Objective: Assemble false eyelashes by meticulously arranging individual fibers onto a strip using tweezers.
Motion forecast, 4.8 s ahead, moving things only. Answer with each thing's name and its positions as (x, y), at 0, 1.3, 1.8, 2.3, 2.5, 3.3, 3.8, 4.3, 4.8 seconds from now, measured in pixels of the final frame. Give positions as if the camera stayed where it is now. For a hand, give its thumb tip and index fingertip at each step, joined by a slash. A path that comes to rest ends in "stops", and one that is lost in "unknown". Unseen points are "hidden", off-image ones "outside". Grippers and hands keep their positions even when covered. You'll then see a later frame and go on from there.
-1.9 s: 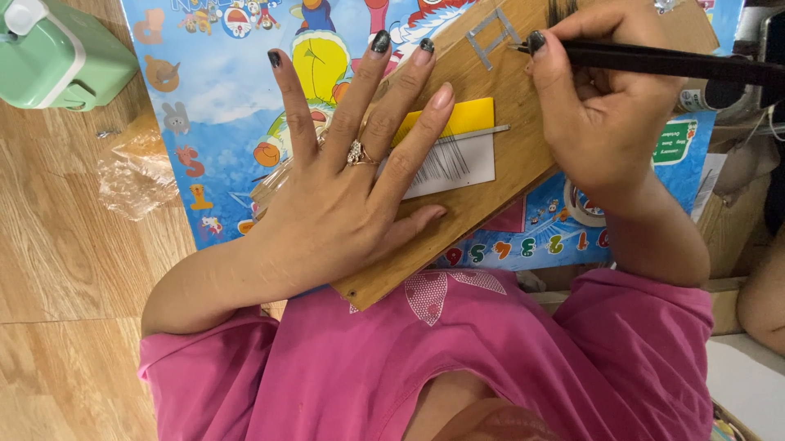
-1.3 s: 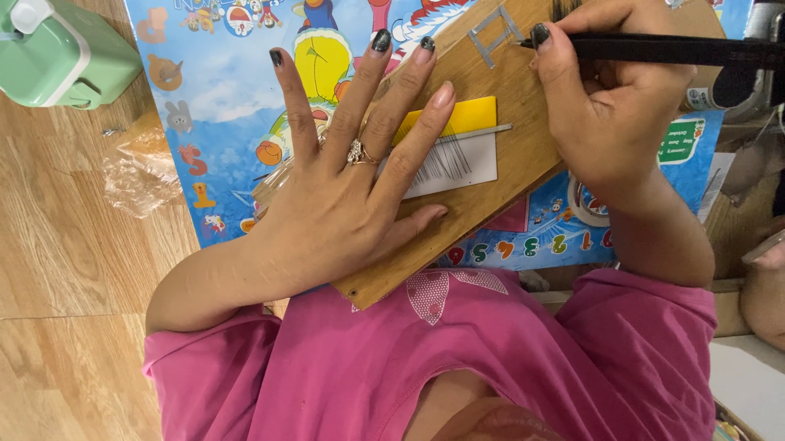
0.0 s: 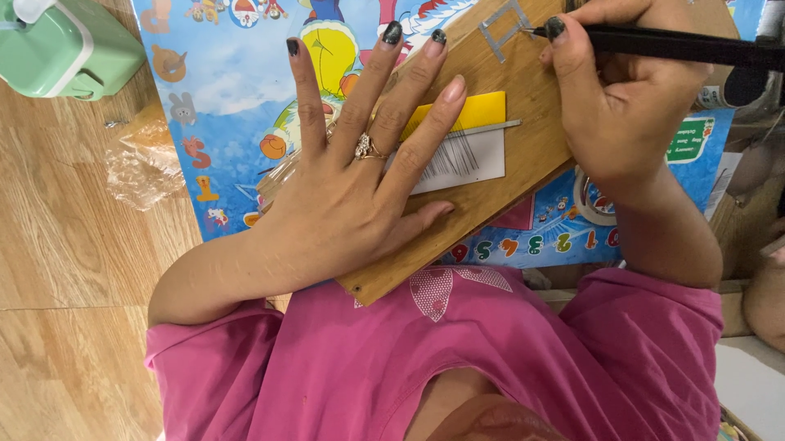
black tweezers: (657, 44) (662, 59) (614, 15) (678, 81) (704, 107) (599, 171) (594, 172) (592, 175) (633, 126)
left hand: (464, 189)/(461, 89) (461, 190)/(458, 92) (459, 197)/(459, 95) (466, 196)/(454, 95) (466, 184)/(455, 88) (458, 151)/(441, 127) (452, 145)/(450, 135) (476, 164)/(471, 123) (460, 152)/(475, 118)
right hand: (568, 14)/(572, 25) (573, 26)/(578, 30) (560, 5)/(560, 59) unknown

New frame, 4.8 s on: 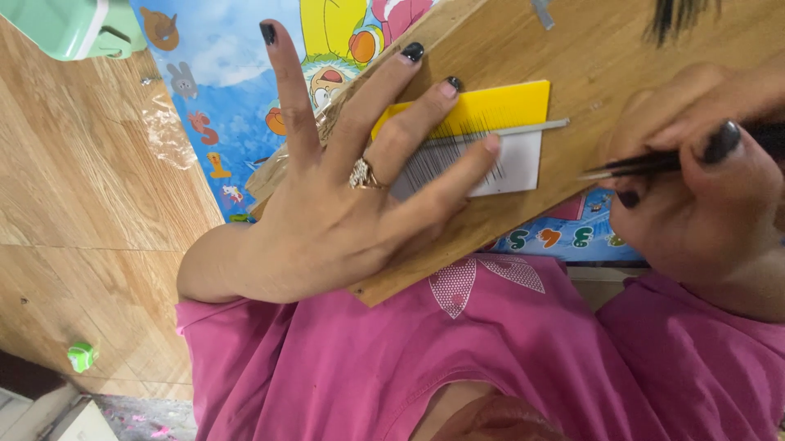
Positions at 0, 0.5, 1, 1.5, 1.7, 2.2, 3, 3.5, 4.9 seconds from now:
black tweezers: (736, 149) outside outside outside outside outside outside outside outside
left hand: (475, 172)/(492, 140) (474, 181)/(504, 109) (475, 211)/(470, 109) (473, 211)/(477, 120) (474, 209)/(481, 121) (471, 197)/(485, 120) (472, 216)/(489, 134) (670, 193)/outside unknown
right hand: (687, 130)/(667, 142) outside outside outside outside outside outside outside outside

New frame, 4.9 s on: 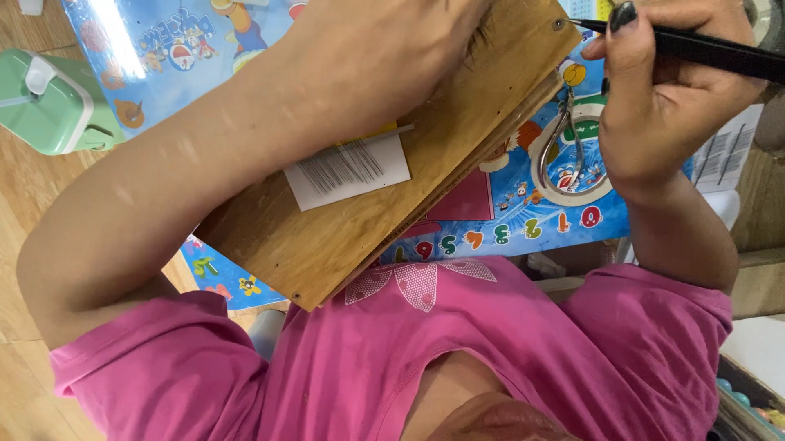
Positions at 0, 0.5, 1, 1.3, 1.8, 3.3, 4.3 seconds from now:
black tweezers: (699, 49) (696, 36) (610, 27) (527, 22) (518, 14) (527, 201) (519, 194)
right hand: (634, 8)/(630, 26) outside/(633, 19) (522, 10)/(516, 44) (469, 25)/(486, 53) (464, 7)/(484, 63) (470, 185)/(483, 192) (454, 177)/(482, 203)

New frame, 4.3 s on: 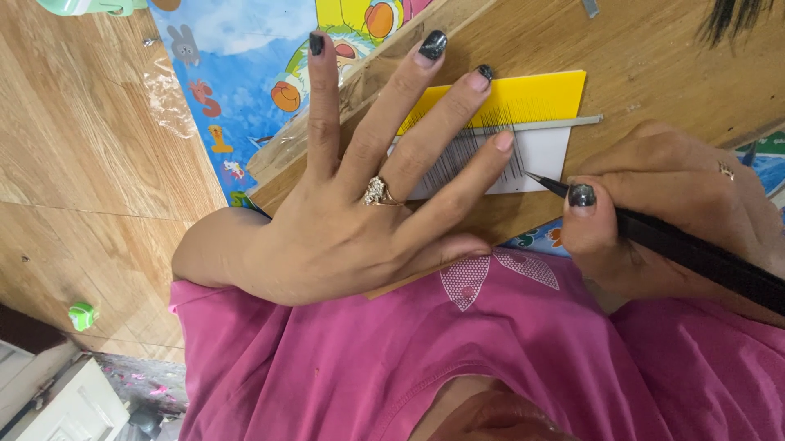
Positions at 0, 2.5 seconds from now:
black tweezers: (672, 244) outside
left hand: (505, 247)/(509, 139) (493, 262)/(479, 163)
right hand: (579, 191)/(597, 227) outside

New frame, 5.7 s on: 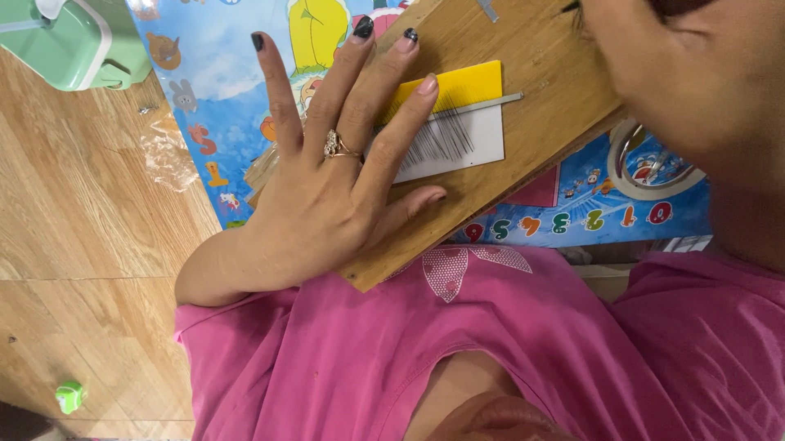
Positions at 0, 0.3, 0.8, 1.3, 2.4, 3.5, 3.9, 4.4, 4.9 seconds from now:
black tweezers: (669, 4) (670, 146) (604, 181) (596, 179) (591, 176) (604, 157) (615, 122) (660, 250) hidden
left hand: (457, 183)/(432, 84) (441, 170)/(418, 96) (427, 160)/(382, 146) (430, 148)/(384, 144) (438, 148)/(421, 119) (467, 163)/(446, 113) (428, 152)/(443, 112) (336, 236)/(319, 163) (352, 286)/(302, 277)
right hand: outside/(635, 39) (607, 170)/(559, 159) (522, 161)/(506, 177) (515, 147)/(505, 177) (516, 153)/(502, 178) (548, 160)/(539, 162) (544, 101)/(549, 116) (567, 197)/(590, 161) outside

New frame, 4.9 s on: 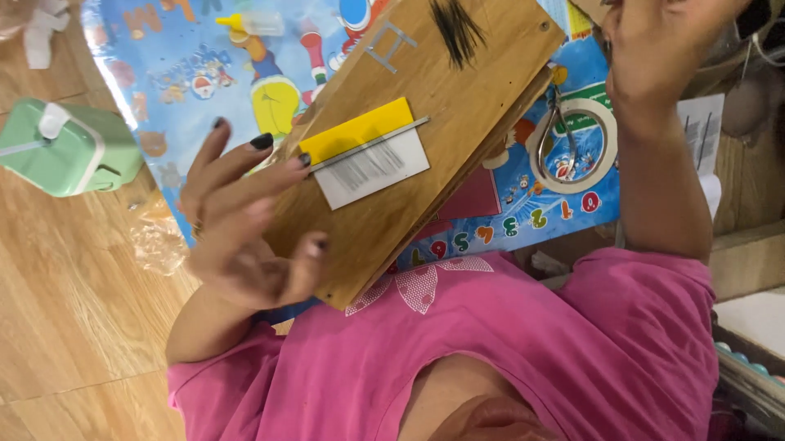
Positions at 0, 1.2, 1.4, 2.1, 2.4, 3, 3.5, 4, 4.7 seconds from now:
black tweezers: hidden (633, 32) (640, 21) (552, 18) (538, 14) outside outside (524, 145) (518, 155)
left hand: (313, 233)/(267, 206) (373, 189)/(346, 148) (373, 185)/(348, 143) (393, 184)/(368, 136) (388, 180)/(368, 139) (389, 180)/(369, 140) (401, 199)/(375, 137) (386, 184)/(340, 168) (373, 166)/(345, 151)
right hand: outside (550, 10)/(560, 16) (556, 3)/(566, 12) (463, 33)/(474, 32) (454, 28)/(468, 28) (441, 2)/(448, 25) (458, 17)/(463, 32) (455, 149)/(462, 168) (458, 160)/(453, 174)

